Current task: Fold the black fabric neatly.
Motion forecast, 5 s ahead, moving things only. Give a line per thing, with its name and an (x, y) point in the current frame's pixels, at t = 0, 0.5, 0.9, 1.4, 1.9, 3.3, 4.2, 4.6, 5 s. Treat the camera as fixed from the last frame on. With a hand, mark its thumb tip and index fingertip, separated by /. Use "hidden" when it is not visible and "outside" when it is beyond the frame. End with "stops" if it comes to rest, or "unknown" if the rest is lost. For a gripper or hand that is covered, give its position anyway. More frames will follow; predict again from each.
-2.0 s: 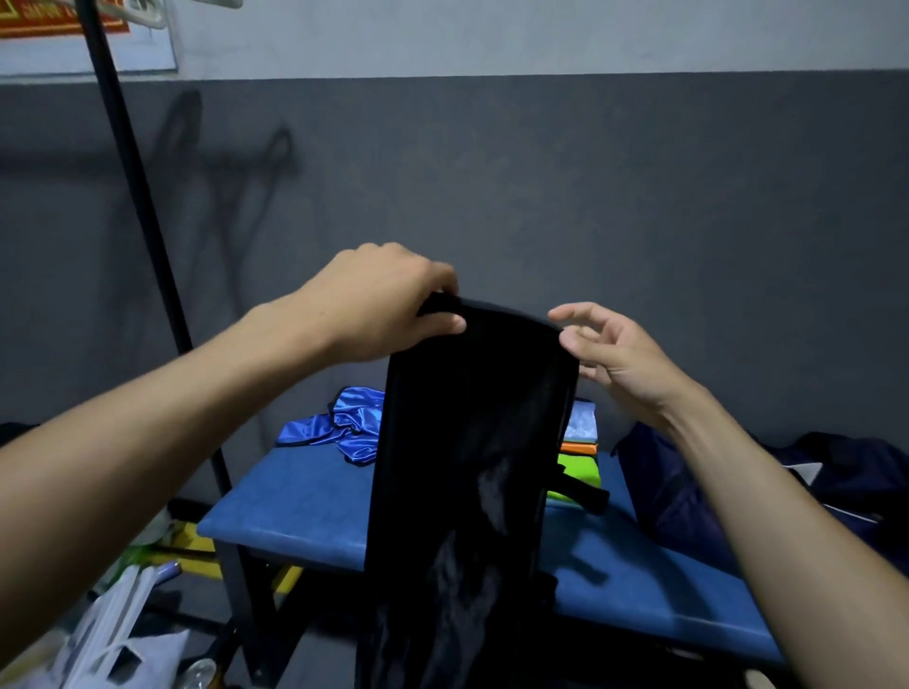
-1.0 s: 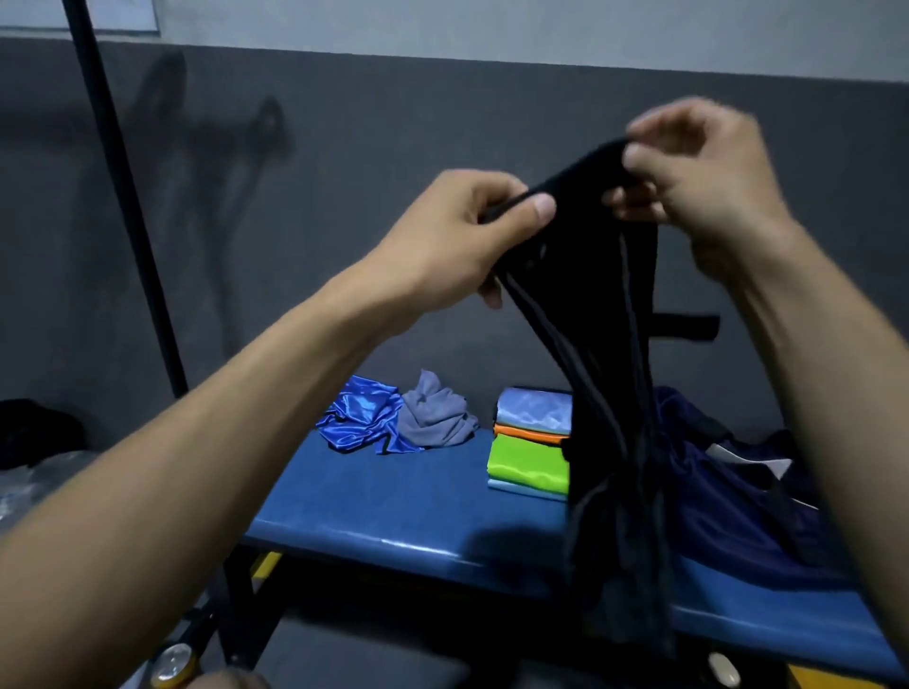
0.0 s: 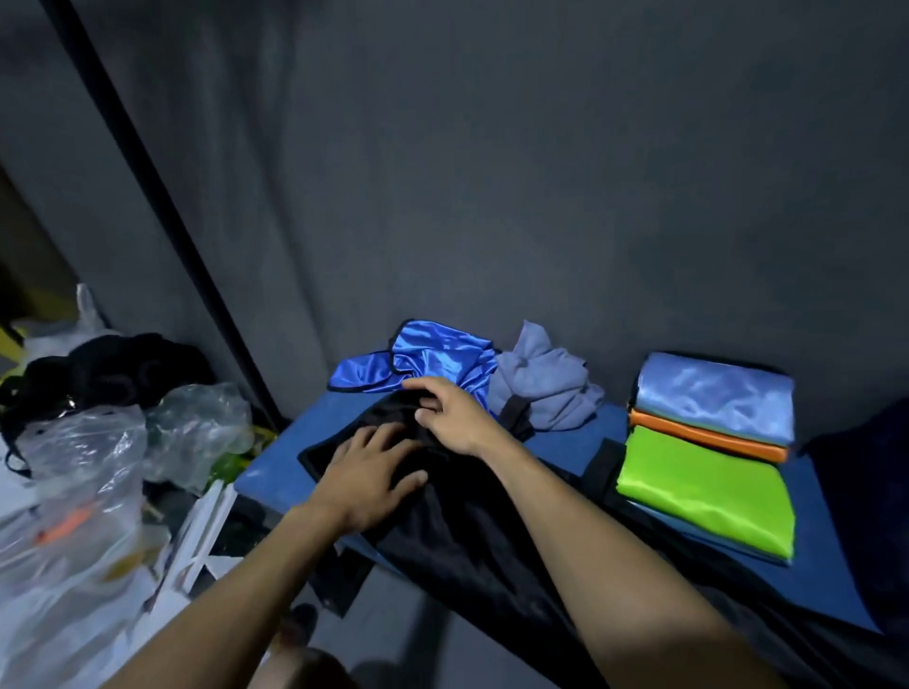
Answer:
black satin fabric with straps: (497, 547) (514, 508) (503, 528) (500, 526) (537, 555) (543, 564) (536, 559) (531, 563) (509, 551)
left hand: (426, 471)/(422, 448) (624, 604)/(609, 542) (620, 621)/(609, 545) (631, 586)/(639, 514) (736, 650)/(758, 603) (764, 667)/(815, 688) (810, 620)/(836, 591) (801, 624)/(800, 633) (774, 605)/(771, 628)
right hand: (423, 415)/(404, 387) (819, 553)/(808, 539) outside outside (872, 664)/outside (857, 650)/(887, 649) (843, 631)/(861, 662) (876, 667)/(892, 681) (819, 609)/(806, 607)

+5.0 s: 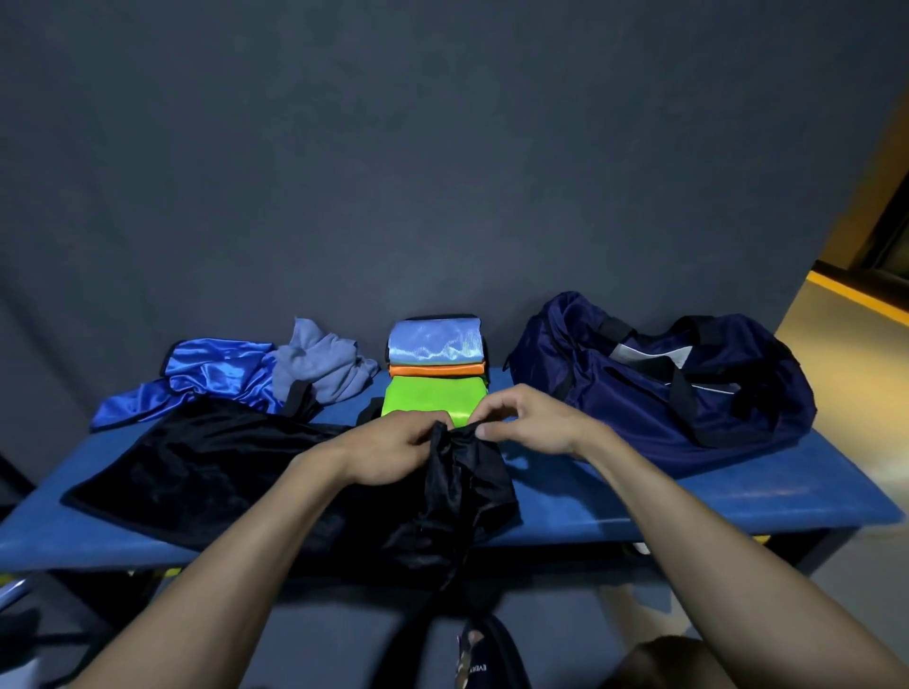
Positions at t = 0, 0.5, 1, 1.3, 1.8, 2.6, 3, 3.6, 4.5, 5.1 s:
black satin fabric with straps: (277, 472) (296, 474) (312, 481) (317, 486) (319, 487) (311, 482) (318, 485) (329, 515) (365, 517) (290, 510)
left hand: (448, 439)/(445, 450) (479, 427)/(493, 427) (517, 437)/(501, 447) (529, 438)/(516, 447) (514, 444)/(511, 450) (430, 502)/(441, 476) (454, 609)/(454, 547) (461, 568)/(458, 551) (391, 441)/(382, 448) (302, 434)/(286, 439)
right hand: (471, 432)/(467, 435) (504, 439)/(495, 426) (526, 446)/(528, 431) (552, 448)/(551, 420) (559, 472)/(568, 456) (553, 444)/(560, 426) (544, 429)/(552, 419) (572, 448)/(575, 435) (583, 448)/(591, 441) (485, 424)/(485, 415)

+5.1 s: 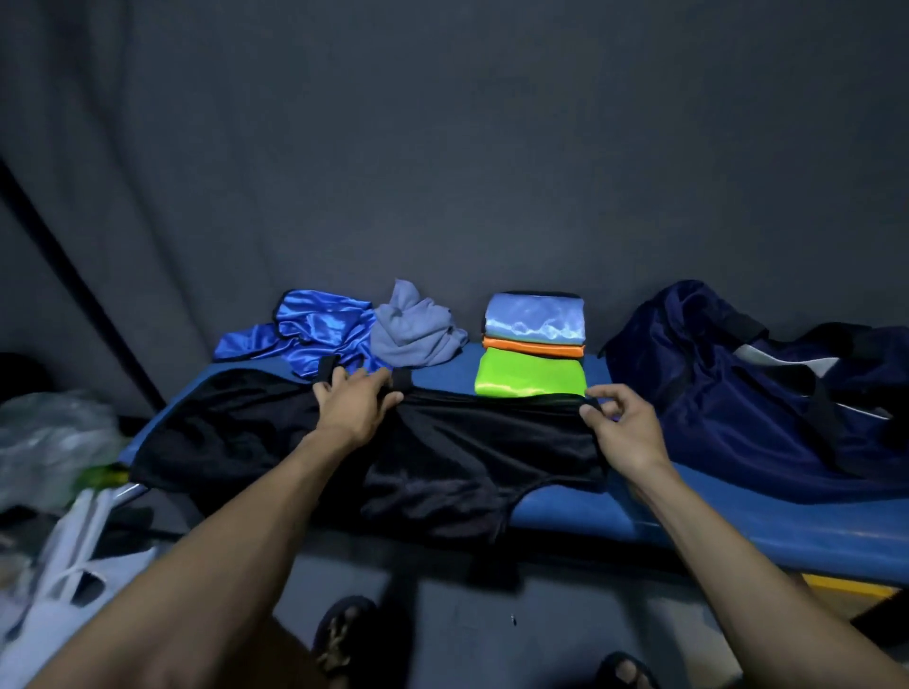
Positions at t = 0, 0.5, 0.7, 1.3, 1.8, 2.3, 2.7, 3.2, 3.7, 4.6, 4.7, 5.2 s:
black satin fabric with straps: (384, 462) (379, 453) (379, 451) (376, 454) (380, 450) (441, 486) (420, 456) (332, 462) (339, 475) (351, 466) stops
left hand: (399, 391)/(382, 394) (423, 400)/(398, 397) (417, 386)/(399, 386) (393, 411)/(407, 378) (423, 395)/(409, 383) (470, 450)/(479, 418) (402, 445)/(394, 411) (271, 409)/(279, 416) (270, 401)/(276, 407) (248, 394)/(237, 408) (246, 392)/(237, 406) (250, 411)/(241, 403)
right hand: (586, 409)/(587, 399) (572, 426)/(579, 408) (576, 416)/(581, 398) (565, 409)/(570, 391) (580, 403)/(587, 386) (646, 376)/(655, 360) (590, 322)/(600, 301) (280, 350)/(271, 328) (297, 399)/(286, 371) (405, 392)/(407, 404) (405, 391)/(408, 402) (391, 405)/(402, 399)

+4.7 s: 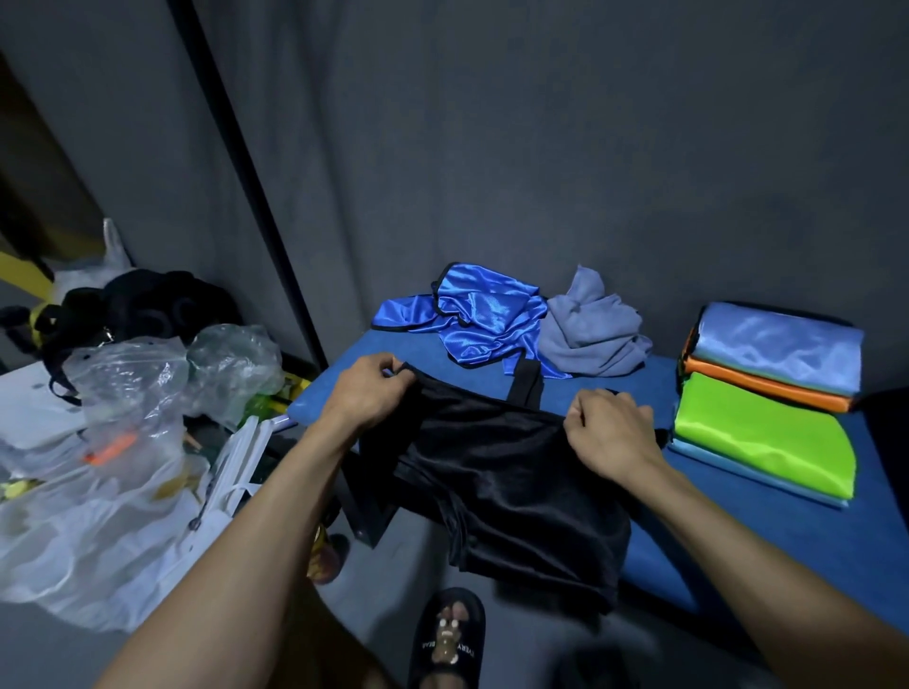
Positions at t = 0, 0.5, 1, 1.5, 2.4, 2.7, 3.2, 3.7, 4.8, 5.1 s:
black satin fabric with straps: (504, 480) (508, 482) (506, 475) (486, 416) (490, 429) (486, 423) (492, 407) (470, 413) (518, 465) (497, 436)
left hand: (407, 374)/(397, 387) (407, 393)/(400, 382) (409, 386)/(394, 387) (438, 357)/(437, 358) (469, 417)/(466, 412) (464, 457)/(443, 437) (526, 484)/(517, 454) (541, 525)/(534, 504) (553, 440)/(548, 385) (497, 382)/(496, 393)
right hand: (579, 407)/(580, 422) (561, 421)/(570, 414) (565, 414)/(583, 417) (546, 437)/(572, 439) (552, 530)/(560, 502) (551, 516)/(559, 520) (597, 427)/(613, 440) (573, 401)/(593, 407) (606, 416)/(603, 407) (558, 362)/(556, 345)

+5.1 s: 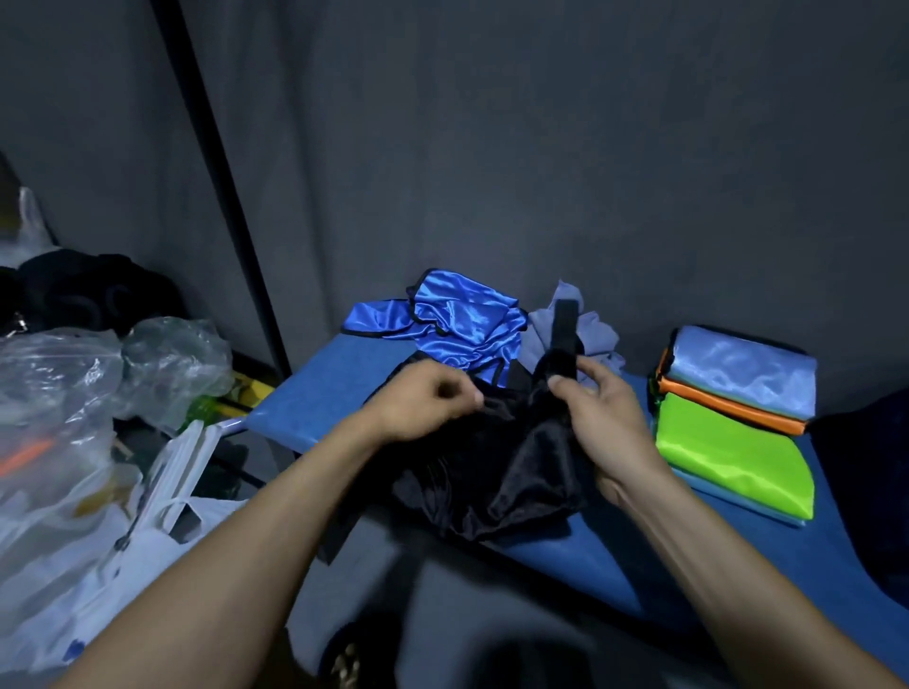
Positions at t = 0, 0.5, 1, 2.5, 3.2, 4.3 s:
black satin fabric with straps: (483, 455) (390, 446) (403, 420) (515, 402) (507, 430) (506, 438)
left hand: (483, 398)/(481, 408) (395, 391)/(407, 382) (380, 377)/(382, 357) (479, 360)/(468, 364) (469, 379)/(458, 375) (475, 376)/(463, 387)
right hand: (550, 380)/(548, 363) (375, 405)/(378, 373) (426, 522)/(428, 500) (558, 290)/(548, 296) (586, 467)/(588, 455) (593, 481)/(573, 462)

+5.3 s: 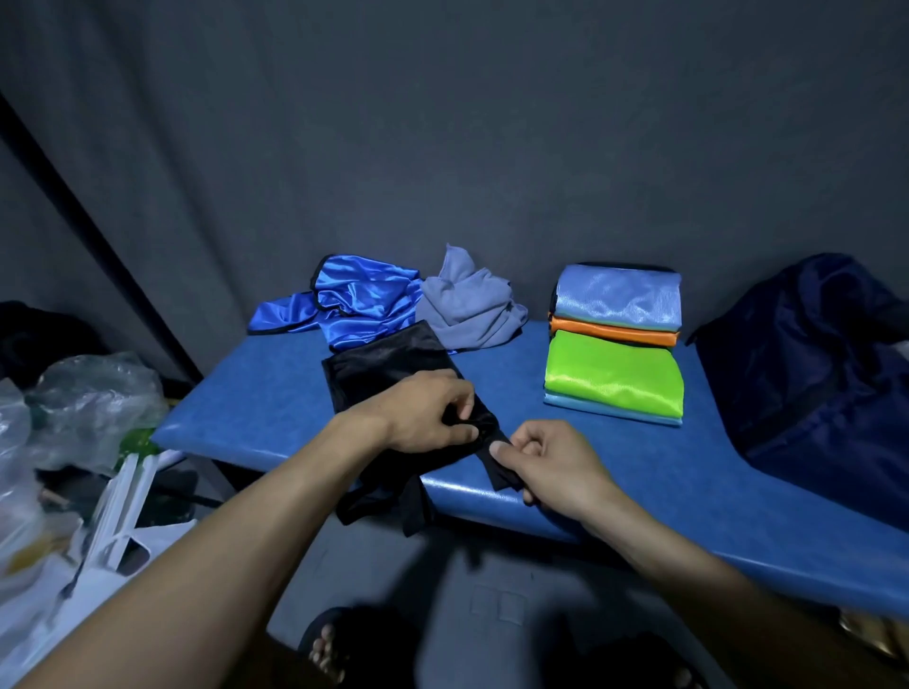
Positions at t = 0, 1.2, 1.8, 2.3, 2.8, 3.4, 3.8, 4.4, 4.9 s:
black satin fabric with straps: (398, 391) (397, 401) (398, 403) (405, 406) (397, 410) (401, 410) (401, 407) (394, 418) (381, 396)
left hand: (476, 431)/(461, 418) (437, 442)/(438, 435) (467, 469)/(457, 436) (359, 426)/(378, 420) (371, 436)/(379, 431) (380, 466)/(375, 447) (378, 467)/(370, 451) (362, 475)/(355, 468) (332, 477)/(352, 463)
right hand: (493, 443)/(512, 461) (497, 496)/(537, 500) (469, 508)/(487, 478) (420, 546)/(352, 488) (362, 521)/(390, 516) (371, 543)/(384, 547) (378, 551)/(387, 543) (375, 539)/(387, 569) (365, 412)/(354, 421)

